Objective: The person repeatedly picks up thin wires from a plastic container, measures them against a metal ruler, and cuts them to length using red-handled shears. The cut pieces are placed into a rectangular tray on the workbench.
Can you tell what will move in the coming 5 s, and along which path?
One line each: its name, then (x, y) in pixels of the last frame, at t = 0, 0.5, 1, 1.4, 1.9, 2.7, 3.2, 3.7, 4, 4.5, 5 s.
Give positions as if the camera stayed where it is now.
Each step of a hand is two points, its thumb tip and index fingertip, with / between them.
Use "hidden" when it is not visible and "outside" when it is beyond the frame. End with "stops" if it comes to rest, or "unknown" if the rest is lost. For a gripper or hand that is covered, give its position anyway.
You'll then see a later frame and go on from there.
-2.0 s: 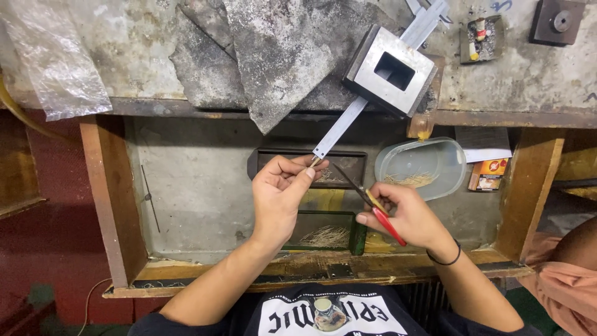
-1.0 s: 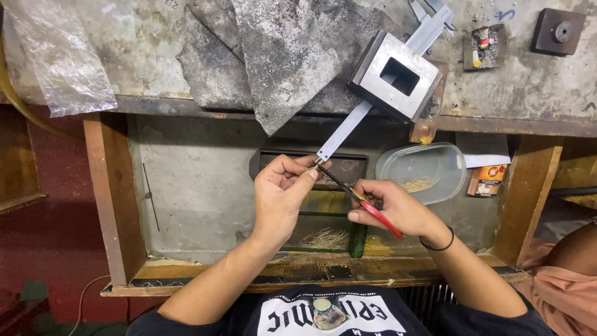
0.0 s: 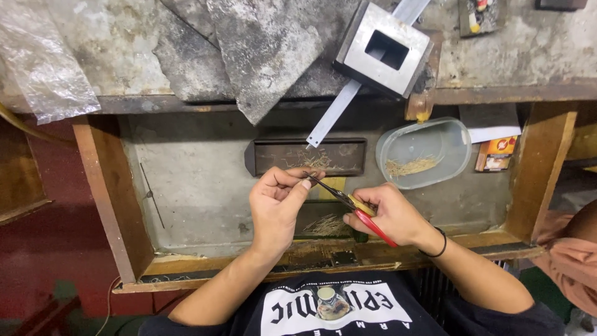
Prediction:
red and yellow handled shears: (354, 206) (352, 211) (349, 206) (347, 206) (348, 203) (369, 204) (423, 201) (522, 163) (536, 149) (534, 143) (535, 144)
left hand: (309, 181)/(302, 185) (310, 185)/(304, 189) (307, 181)/(301, 184) (306, 180)/(299, 183) (307, 177)/(300, 180) (302, 179)/(300, 179) (330, 228)/(330, 221) (408, 184)/(404, 183) (382, 158)/(383, 162) (364, 165)/(368, 163) (387, 165)/(390, 171)
right hand: (346, 221)/(365, 222) (343, 222)/(362, 226) (340, 220)/(359, 223) (335, 218)/(351, 224) (337, 215)/(356, 222) (360, 217)/(378, 225) (410, 215)/(425, 215) (487, 171)/(541, 184) (506, 157)/(553, 174) stops

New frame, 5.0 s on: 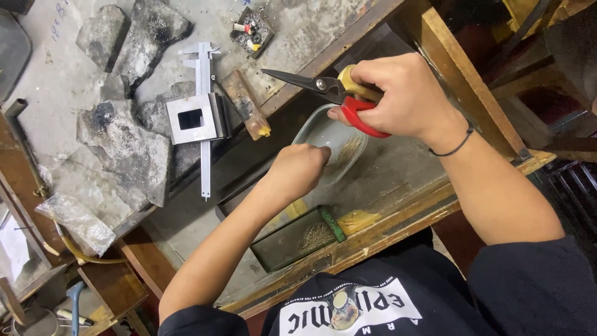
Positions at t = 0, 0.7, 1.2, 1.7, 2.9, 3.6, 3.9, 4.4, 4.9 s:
red and yellow handled shears: (340, 91) (338, 93) (312, 164) (253, 243) (254, 238) (250, 241) (249, 241) (251, 241) (263, 194)
left hand: (307, 165)/(312, 168) (299, 164)/(310, 164) (292, 182)/(284, 156) (243, 221)/(233, 196) (241, 223)/(225, 192) (240, 223)/(222, 192) (243, 225)/(225, 192) (244, 225)/(241, 215) (244, 226)/(244, 222)
right hand: (330, 113)/(380, 100) (327, 115)/(375, 101) (297, 180)/(310, 160) (240, 242)/(236, 233) (238, 234)/(243, 231) (234, 233)/(237, 231) (234, 235)/(236, 233) (236, 234)/(239, 231) (249, 219)/(255, 205)

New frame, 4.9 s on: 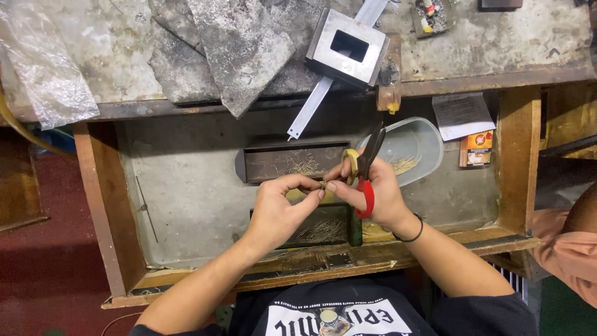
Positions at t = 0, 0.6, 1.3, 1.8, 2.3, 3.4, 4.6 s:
red and yellow handled shears: (364, 170) (374, 158) (371, 160) (371, 156) (384, 149) (361, 165) (354, 181)
small bunch of thin wires: (323, 186) (323, 189) (328, 184) (318, 178) (291, 157) (293, 147) (293, 146)
left hand: (321, 193)/(325, 189) (323, 193)/(325, 192) (327, 190)/(326, 186) (316, 185)/(315, 189) (289, 162)/(284, 168) (291, 154)/(286, 158) (290, 152)/(286, 156)
right hand: (326, 187)/(342, 177) (335, 175)/(350, 168) (333, 177)/(348, 169) (335, 171)/(349, 163) (348, 160)/(364, 155) (346, 173)/(358, 156) (346, 200)/(354, 192)

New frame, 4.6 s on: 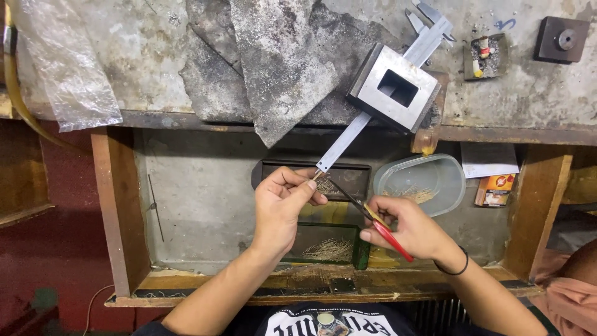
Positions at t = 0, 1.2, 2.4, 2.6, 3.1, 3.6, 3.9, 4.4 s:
red and yellow handled shears: (371, 216) (361, 209) (361, 228) (389, 236) (530, 207) (474, 208) (473, 202) (469, 195)
small bunch of thin wires: (316, 176) (315, 177) (305, 206) (319, 211) (377, 238) hidden hidden hidden
left hand: (313, 182)/(309, 186) (314, 184)/(308, 186) (300, 211)/(300, 209) (317, 215)/(316, 211) (375, 240)/(372, 234) (335, 245)/(335, 241) (327, 235)/(323, 228) (327, 238)/(325, 227)
right hand: (361, 235)/(370, 225) (349, 226)/(359, 220) (347, 240)/(364, 249) (367, 246)/(380, 246) (499, 200)/(492, 204) (449, 202)/(489, 214) (451, 195)/(485, 205) (448, 188)/(477, 196)

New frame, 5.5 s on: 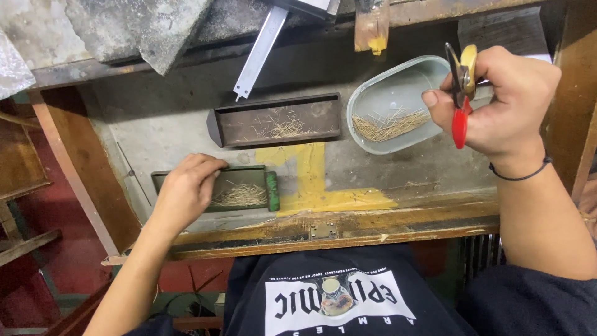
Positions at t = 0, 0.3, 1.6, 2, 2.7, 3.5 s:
green rectangular tray: (215, 189) (208, 188) (310, 189) stops
left hand: (214, 174)/(226, 164) (204, 172)/(213, 163) (302, 172)/(311, 164) (331, 195)/(336, 194) (345, 198)/(335, 201) (324, 209)/(339, 187)

